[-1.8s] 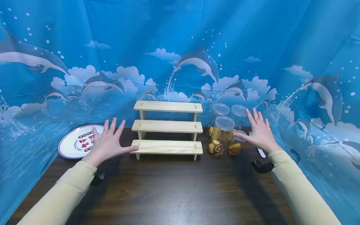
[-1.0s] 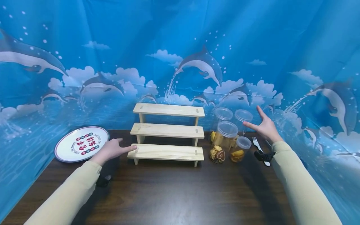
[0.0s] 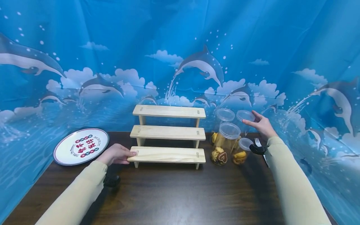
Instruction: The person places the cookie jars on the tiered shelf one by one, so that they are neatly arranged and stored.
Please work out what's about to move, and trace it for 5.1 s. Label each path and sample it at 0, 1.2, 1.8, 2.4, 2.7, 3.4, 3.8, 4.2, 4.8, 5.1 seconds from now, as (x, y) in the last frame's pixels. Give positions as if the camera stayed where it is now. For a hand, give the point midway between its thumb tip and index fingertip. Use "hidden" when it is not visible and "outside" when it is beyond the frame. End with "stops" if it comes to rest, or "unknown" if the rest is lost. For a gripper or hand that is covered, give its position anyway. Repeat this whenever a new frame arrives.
tall clear jar of brown cookies: (242, 126) (249, 121) (259, 112) (258, 96) (248, 89) (206, 87) (185, 86) (166, 90) (160, 91) (159, 90)
right hand: (244, 115) (253, 108) (267, 95) (267, 76) (258, 68) (211, 65) (188, 64) (168, 67) (159, 69) (158, 69)

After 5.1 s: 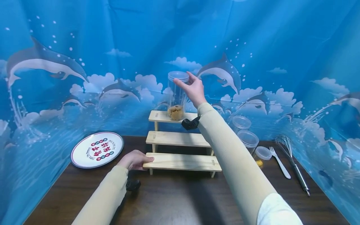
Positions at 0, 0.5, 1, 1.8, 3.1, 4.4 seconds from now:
tall clear jar of yellow cookies: (238, 128) (238, 128) (238, 128) (238, 128) (250, 131) (250, 131)
right hand: (177, 75) (192, 75) (228, 84) (256, 108) (244, 121) (242, 121)

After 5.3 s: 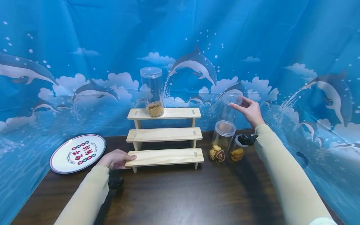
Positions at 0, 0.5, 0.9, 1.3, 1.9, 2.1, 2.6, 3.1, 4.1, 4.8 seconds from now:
tall clear jar of yellow cookies: (228, 111) (229, 101) (223, 93) (212, 87) (190, 90) (187, 91) stops
right hand: (233, 100) (234, 85) (230, 76) (217, 69) (193, 70) (190, 72) (186, 72) (191, 72) (215, 98) (222, 116)

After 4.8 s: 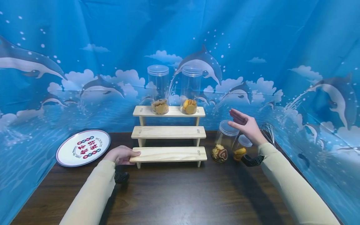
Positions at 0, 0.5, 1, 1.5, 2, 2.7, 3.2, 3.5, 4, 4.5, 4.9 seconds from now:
clear jar with heart-shaped cookie: (224, 141) (224, 141) (226, 141) (226, 141) (227, 136) (230, 125) (225, 118) (218, 115) (200, 110) (184, 109) (169, 109)
right hand: (227, 115) (228, 123) (228, 127) (228, 127) (230, 121) (234, 109) (229, 99) (222, 95) (203, 90) (186, 88) (171, 88)

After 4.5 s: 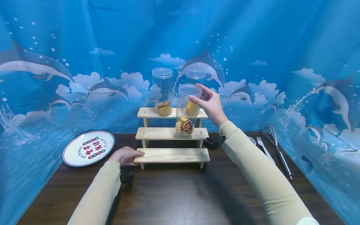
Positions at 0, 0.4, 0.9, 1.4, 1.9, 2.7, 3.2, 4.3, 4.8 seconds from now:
clear jar with heart-shaped cookie: (187, 110) (174, 110) (166, 112) (164, 113) stops
right hand: (189, 90) (175, 90) (166, 92) (163, 93) (162, 95) (168, 98) (189, 105) (233, 125) (247, 133)

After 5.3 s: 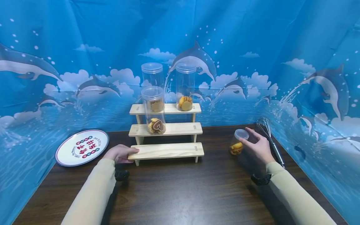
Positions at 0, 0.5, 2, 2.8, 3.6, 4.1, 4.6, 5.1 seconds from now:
small clear jar of orange cookies: (238, 142) (238, 142) (236, 134) (220, 121) (194, 115) (184, 116) stops
right hand: (240, 134) (239, 134) (238, 126) (221, 112) (195, 105) (185, 106) stops

